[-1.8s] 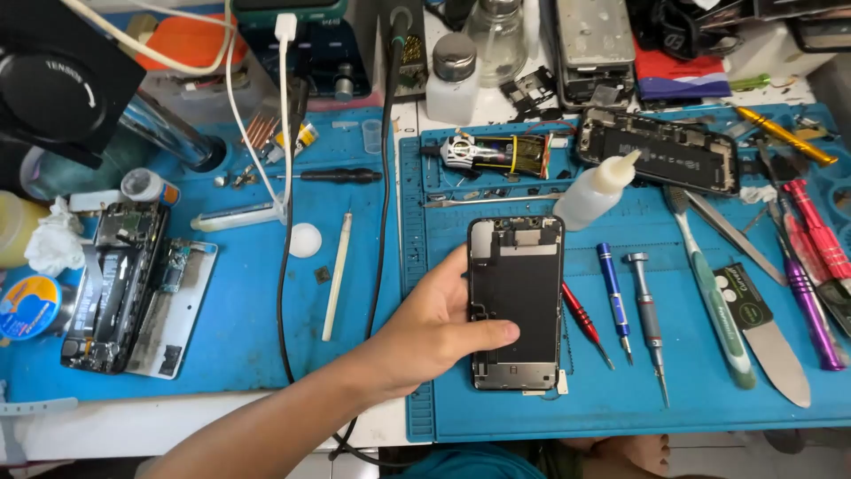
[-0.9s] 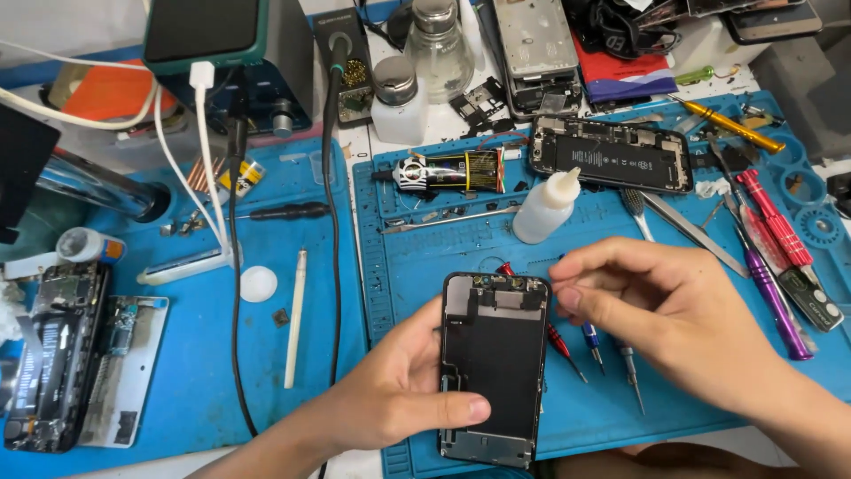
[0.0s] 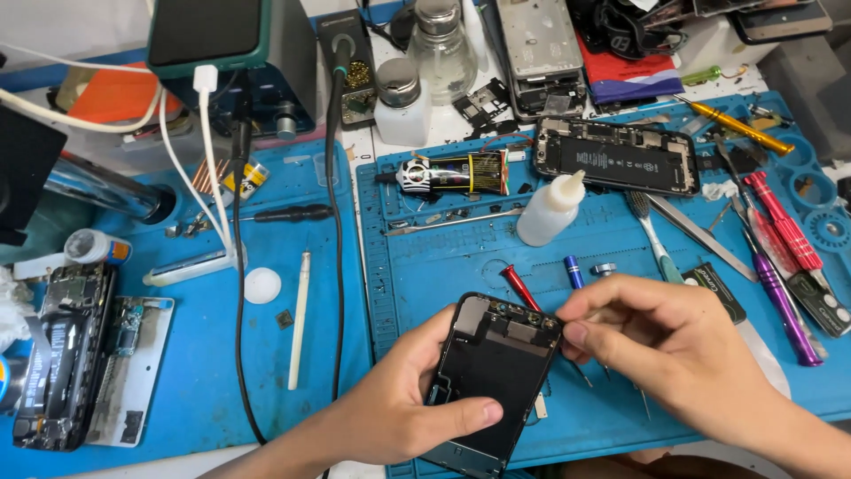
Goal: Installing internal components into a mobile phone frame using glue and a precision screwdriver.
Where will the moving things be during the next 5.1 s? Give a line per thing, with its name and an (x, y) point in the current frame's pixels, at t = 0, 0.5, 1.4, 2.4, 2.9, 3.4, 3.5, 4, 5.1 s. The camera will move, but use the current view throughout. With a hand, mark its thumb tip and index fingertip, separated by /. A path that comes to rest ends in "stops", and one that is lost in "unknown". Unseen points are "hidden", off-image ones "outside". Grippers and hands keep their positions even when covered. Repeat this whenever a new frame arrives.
black phone display assembly: (489, 383) (488, 379) (490, 380) (474, 392) (471, 385) (468, 385) (469, 385) (464, 390) (483, 404)
left hand: (501, 399)/(518, 315) (499, 386)/(511, 305) (502, 387)/(516, 305) (490, 373)/(500, 354) (478, 341)/(469, 356) (478, 340)/(463, 359) (479, 341)/(463, 359) (479, 347)/(469, 360) (483, 348)/(496, 351)
right hand: (573, 334)/(561, 325) (543, 353)/(551, 308) (541, 351)/(551, 316) (519, 366)/(521, 345) (548, 337)/(529, 315) (536, 354)/(530, 330) (537, 354)/(530, 332) (541, 355)/(533, 337) (616, 349)/(597, 329)

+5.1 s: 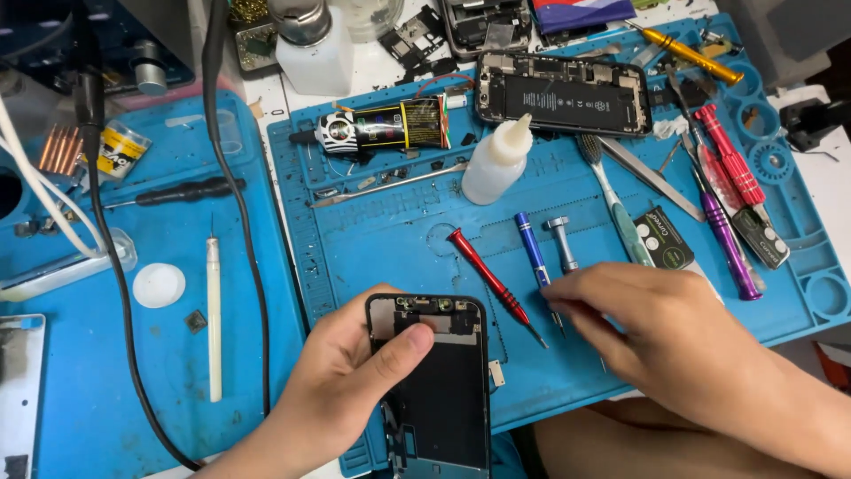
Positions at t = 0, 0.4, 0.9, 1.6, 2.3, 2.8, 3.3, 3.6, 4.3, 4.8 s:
black phone display assembly: (431, 389) (430, 385) (428, 384) (422, 408) (416, 404) (408, 407) (419, 406) (425, 406) stops
red precision screwdriver: (495, 283) (491, 280) (496, 278) (587, 265) (580, 379) (605, 373) (586, 355) (586, 350) (550, 399) (581, 389)
left hand: (426, 330)/(443, 328) (430, 333)/(444, 325) (437, 345)/(457, 320) (434, 376)/(466, 343) (425, 372)/(463, 340) (422, 373)/(459, 339) (430, 374)/(466, 335) (434, 377)/(468, 332) (432, 372)/(469, 330) (439, 380)/(471, 333)
right hand: (568, 313)/(547, 293) (514, 304)/(507, 290) (532, 339)/(499, 271) (533, 331)/(553, 278) (556, 397)/(548, 362) (578, 369)/(523, 333) (528, 368)/(545, 343) (528, 369)/(547, 344) (534, 382)/(492, 352) (548, 373)/(509, 341)

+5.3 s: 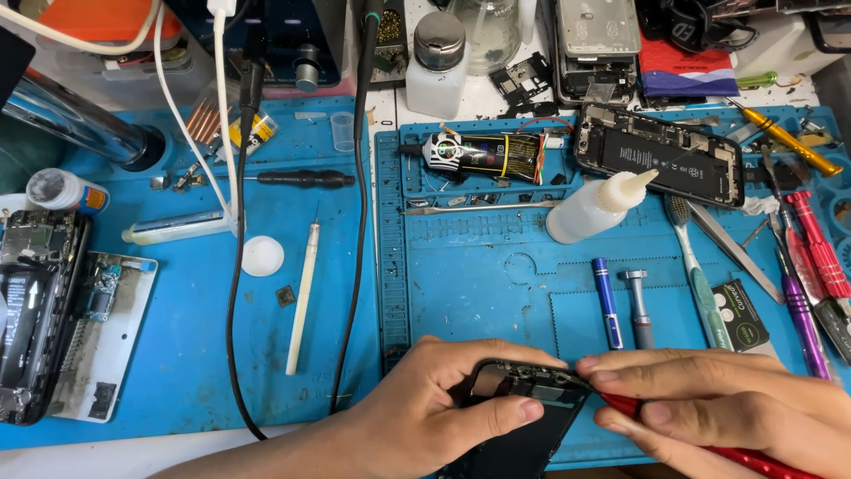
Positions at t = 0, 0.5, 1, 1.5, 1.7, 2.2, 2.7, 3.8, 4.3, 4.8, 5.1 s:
black phone display assembly: (512, 430) (515, 432) (513, 425) (512, 424) (512, 428) (508, 419) (502, 415) (518, 407) stops
red precision screwdriver: (698, 440) (716, 440) (736, 448) (593, 343) (580, 331) (565, 293) stops
left hand: (537, 404)/(565, 365) (537, 405)/(568, 365) (531, 393)/(559, 361) (531, 390)/(557, 363) (534, 393)/(560, 365) (530, 389)/(548, 365) (527, 382)/(542, 356) (501, 345)/(537, 328) (507, 356)/(541, 322) (514, 360)/(547, 334) (519, 369)/(549, 345)
right hand: (655, 424)/(602, 382) (655, 408)/(593, 380) (668, 443)/(708, 422) (632, 405)/(614, 352) (603, 389)/(588, 353) (587, 293)/(691, 191) (580, 282)/(670, 182) (562, 386)/(552, 344) (562, 384)/(556, 349) (573, 413)/(558, 382) (565, 416)/(556, 396)

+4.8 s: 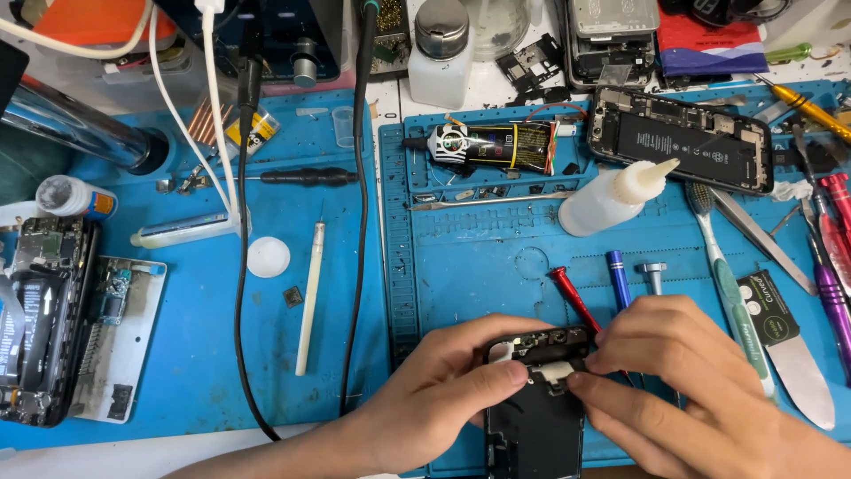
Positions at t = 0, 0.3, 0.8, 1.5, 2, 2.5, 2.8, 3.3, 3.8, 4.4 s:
right hand: (585, 415)/(569, 382) (577, 418)/(567, 396) (583, 371)/(564, 339) (575, 365)/(565, 341) (574, 368)/(565, 334) (568, 369)/(559, 336) (567, 363)/(560, 339) (566, 357)/(561, 350) (570, 419)/(561, 369) (590, 402)/(570, 380)

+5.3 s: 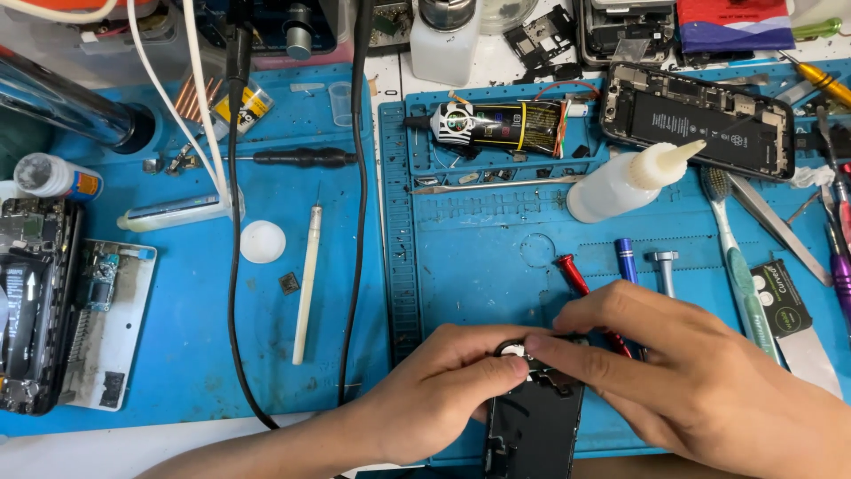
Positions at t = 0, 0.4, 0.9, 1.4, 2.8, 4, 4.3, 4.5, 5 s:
black phone display assembly: (535, 415) (523, 415) (522, 418) (524, 417) (513, 318) (470, 280) (471, 281) (471, 281) (458, 286)
translucent needle-tip squeeze bottle: (625, 184) (625, 184) (625, 184) (625, 184) (625, 184) (745, 298) (757, 317) (749, 317) (740, 323)
left hand: (527, 353)/(567, 331) (526, 348)/(562, 350) (523, 346)/(556, 348) (529, 353)/(546, 350) (555, 420)/(571, 408) (492, 319)/(507, 287) (487, 321)/(449, 353) (484, 320)/(433, 355) (483, 327)/(496, 303)
right hand: (571, 435)/(526, 335) (566, 389)/(530, 350) (568, 363)/(525, 353) (624, 268)/(738, 152) (657, 344)/(633, 336) (714, 345)/(759, 265) (729, 364)/(754, 276) (726, 363)/(740, 275) (726, 364)/(730, 277)

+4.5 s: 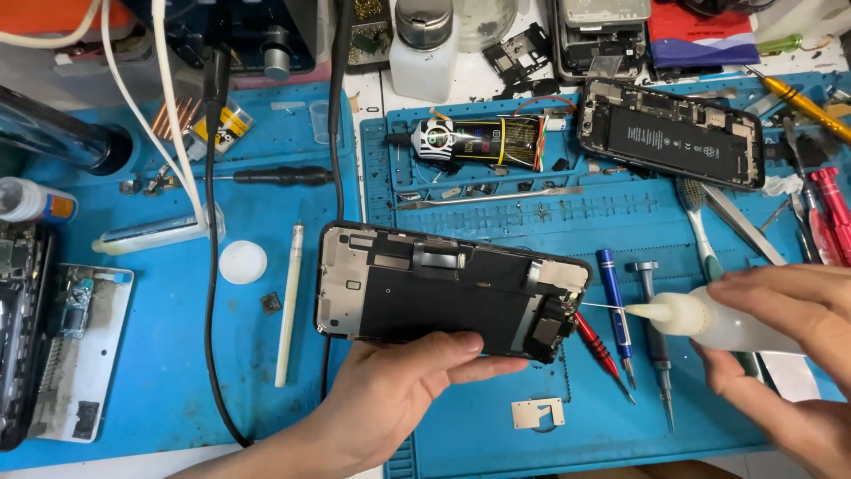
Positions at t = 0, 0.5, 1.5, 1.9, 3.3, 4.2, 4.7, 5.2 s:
black phone display assembly: (452, 293) (440, 298) (438, 297) (439, 294) (438, 307) (439, 316) stops
translucent needle-tip squeeze bottle: (725, 321) (717, 326) (712, 331) (714, 331) (706, 338) (707, 345) (706, 349) (707, 353)
left hand: (467, 331)/(415, 369) (465, 339)/(478, 314) (467, 342)/(495, 342) (469, 335)/(439, 389) (473, 345)/(486, 314) (474, 347)/(486, 318) (475, 348)/(493, 320) (478, 349)/(490, 313)
right hand: (705, 367)/(714, 280) (705, 367)/(705, 282) (691, 374)/(698, 290) (695, 377)/(699, 291) (692, 382)/(692, 300) (695, 387)/(696, 302) stops

